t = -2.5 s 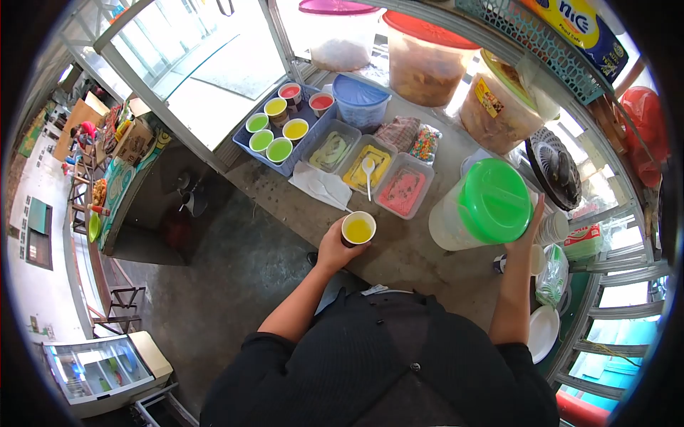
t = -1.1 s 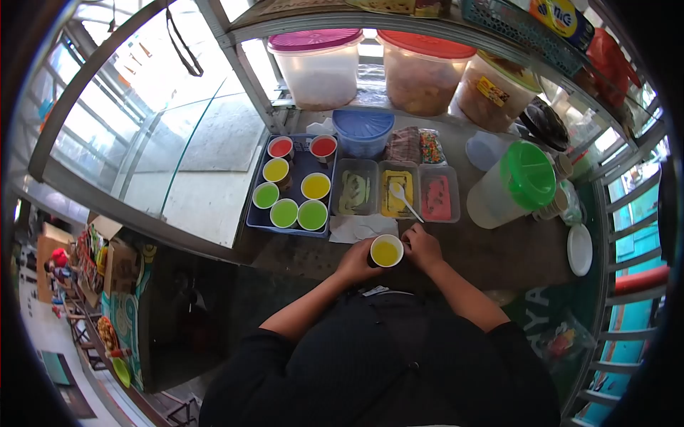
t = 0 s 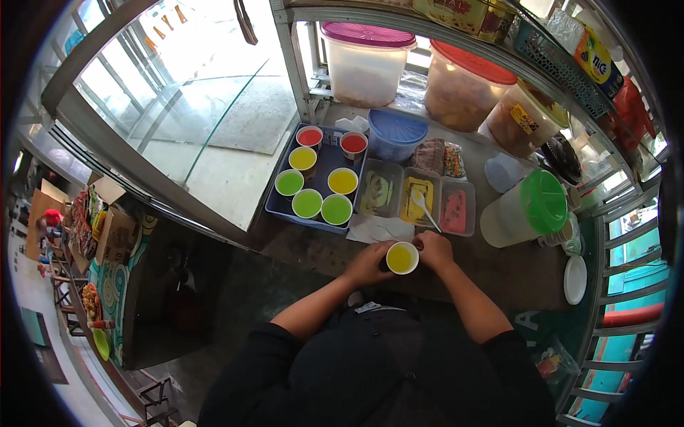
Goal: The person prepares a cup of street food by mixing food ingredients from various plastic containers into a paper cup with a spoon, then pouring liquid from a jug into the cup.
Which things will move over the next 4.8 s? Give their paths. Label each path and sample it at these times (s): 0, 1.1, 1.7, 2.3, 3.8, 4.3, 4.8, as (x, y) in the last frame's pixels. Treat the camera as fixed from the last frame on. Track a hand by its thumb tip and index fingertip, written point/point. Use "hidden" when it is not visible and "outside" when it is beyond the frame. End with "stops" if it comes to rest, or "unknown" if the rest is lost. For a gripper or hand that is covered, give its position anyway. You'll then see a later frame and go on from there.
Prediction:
small white plastic spoon: hidden (424, 252) (407, 255) (407, 260) (403, 262) (403, 262) hidden
left hand: (395, 273)/(398, 246) (396, 272)/(396, 244) (398, 273)/(395, 243) (399, 274)/(397, 243) (397, 274)/(396, 243) (398, 273)/(398, 243) (417, 275)/(411, 240)
right hand: (414, 249)/(416, 244) (446, 263)/(446, 257) (409, 258)/(411, 254) (410, 257)/(411, 256) (407, 261)/(407, 258) stops

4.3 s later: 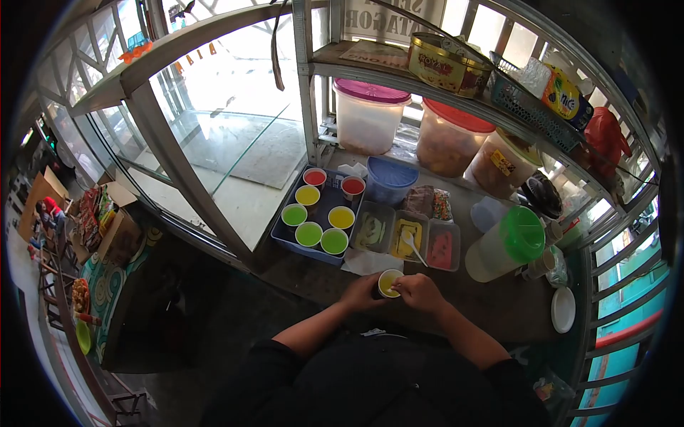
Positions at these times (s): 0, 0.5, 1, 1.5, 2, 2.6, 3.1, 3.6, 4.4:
paper cup of yellow liquid: (390, 284) (395, 289) (433, 291) (458, 294) stops
small white plastic spoon: (391, 287) hidden hidden hidden hidden hidden (472, 287) (474, 286) (469, 289)
left hand: (387, 301)/(388, 273) (404, 301)/(400, 269) (438, 304)/(436, 277) (465, 302)/(461, 276) (470, 300)/(458, 274) stops
right hand: (395, 289)/(395, 286) (396, 288)/(399, 286) (435, 282)/(435, 279) (470, 296)/(469, 292) (474, 295)/(472, 292) (477, 290)/(471, 288) stops

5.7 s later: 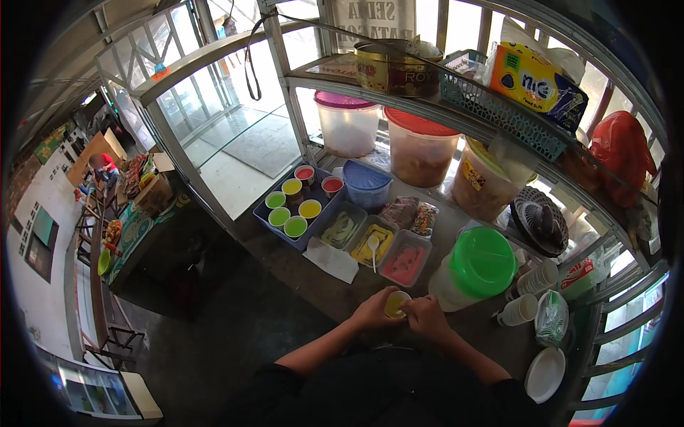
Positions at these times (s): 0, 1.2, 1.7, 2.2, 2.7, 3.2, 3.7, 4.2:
small white plastic spoon: (400, 310) (403, 301) (399, 298) (400, 295) (400, 297) (397, 297) (395, 301) hidden
right hand: (407, 314)/(402, 309) (410, 299)/(407, 296) (403, 300)/(399, 295) (406, 298)/(402, 295) (404, 300)/(400, 295) (404, 301)/(400, 295) (400, 309)/(395, 305) (402, 312)/(397, 307)

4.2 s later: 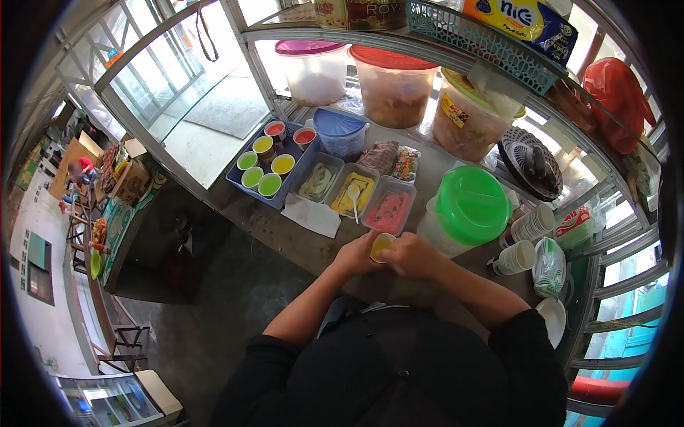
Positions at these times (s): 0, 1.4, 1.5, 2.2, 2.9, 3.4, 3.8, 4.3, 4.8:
paper cup of yellow liquid: (382, 248) (381, 250) (383, 250) (386, 249) (385, 249) (385, 251) (390, 258) (389, 261) (382, 264)
small white plastic spoon: hidden hidden (387, 242) (393, 246) (389, 240) (394, 243) (407, 259) (404, 264) (396, 268)
left hand: (386, 263)/(380, 233) (388, 265)/(380, 232) (387, 266)/(379, 234) (394, 268)/(379, 233) (392, 266)/(378, 232) (390, 268)/(382, 234) (394, 276)/(387, 241) (395, 277)/(389, 243) (389, 279)/(383, 245)
right hand: (389, 264)/(384, 259) (386, 250)/(382, 243) (389, 238)/(391, 236) (405, 248)/(399, 246) (397, 239)/(391, 234) (401, 242)/(398, 229) (436, 275)/(430, 259) (514, 211)/(520, 204) (503, 194)/(514, 177)

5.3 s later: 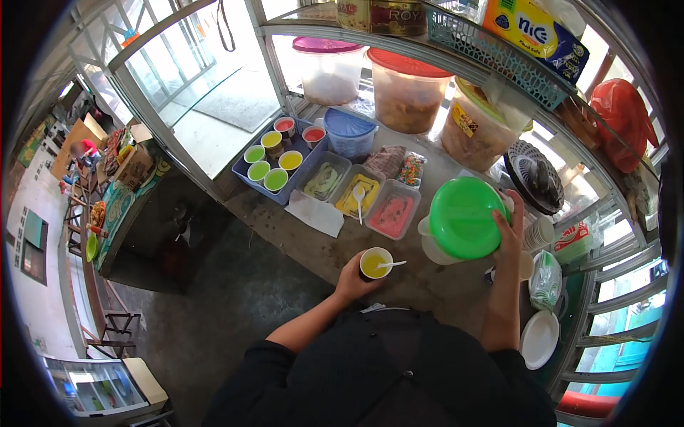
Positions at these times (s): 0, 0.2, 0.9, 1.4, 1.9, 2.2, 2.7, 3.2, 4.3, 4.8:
paper cup of yellow liquid: (375, 265) (374, 265) (367, 265) (363, 265) (362, 265) (361, 264) (362, 264) (362, 265) (379, 264) (353, 263)
plastic jug with green lid: (464, 221) (458, 221) (423, 232) (415, 242) (415, 241) (413, 243) (414, 243) (413, 243) (455, 232) (470, 235)
small white plastic spoon: (391, 265) (390, 265) (378, 266) (374, 276) (375, 276) (373, 276) (373, 276) (371, 278) (391, 275) (364, 266)
left hand: (383, 277)/(372, 252) (383, 277)/(371, 252) (380, 274)/(365, 249) (379, 276)/(363, 249) (379, 276)/(363, 249) (380, 277)/(364, 248) (379, 277)/(364, 249) (379, 276)/(365, 250) (391, 282)/(382, 247) (366, 276)/(354, 248)
right hand: (495, 210)/(505, 190) (484, 213)/(492, 192) (429, 231)/(434, 220) (409, 244)/(414, 235) (407, 245)/(410, 236) (402, 247)/(407, 240) (405, 249)/(409, 241) (402, 248)/(407, 241) (488, 221)/(504, 215) (523, 223)/(527, 210)

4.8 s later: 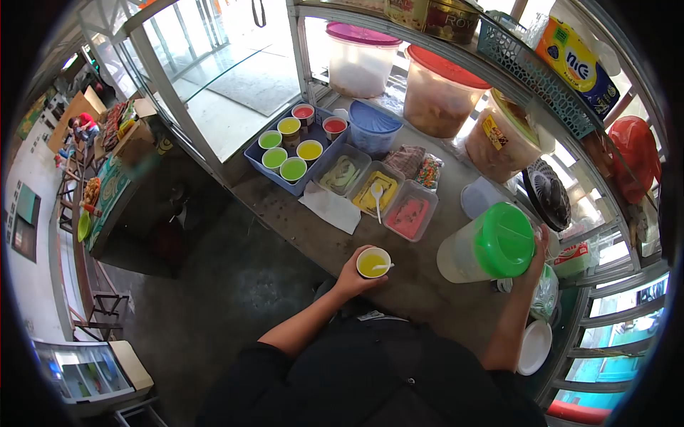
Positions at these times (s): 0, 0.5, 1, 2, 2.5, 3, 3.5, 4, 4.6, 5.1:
paper cup of yellow liquid: (373, 264) (325, 229) (317, 210) (317, 211) (317, 211) (318, 211) (316, 209) (335, 218) (386, 251) (386, 252)
small white plastic spoon: (384, 267) (339, 231) (330, 215) (330, 217) (330, 216) (331, 216) (326, 218) (348, 227) (397, 245) (399, 248)
long white plastic spoon: (377, 199) (377, 199) (378, 198) (374, 200) (375, 200) (351, 203) (341, 207) (379, 193) stops
left hand: (386, 278)/(374, 248) (336, 244)/(327, 215) (321, 227)/(322, 197) (318, 227)/(323, 201) (318, 226)/(323, 200) (318, 226)/(323, 199) (317, 225)/(321, 198) (341, 234)/(338, 205) (395, 264)/(386, 234) (392, 263)/(382, 233)
right hand: (537, 238)/(541, 226) (457, 290)/(453, 290) (378, 215)/(389, 209) (380, 220)/(380, 220) (382, 219)/(382, 219) (364, 223)/(364, 223) (356, 224)/(357, 219) (385, 212)/(396, 204) (399, 247)/(397, 242) (407, 248)/(404, 245)

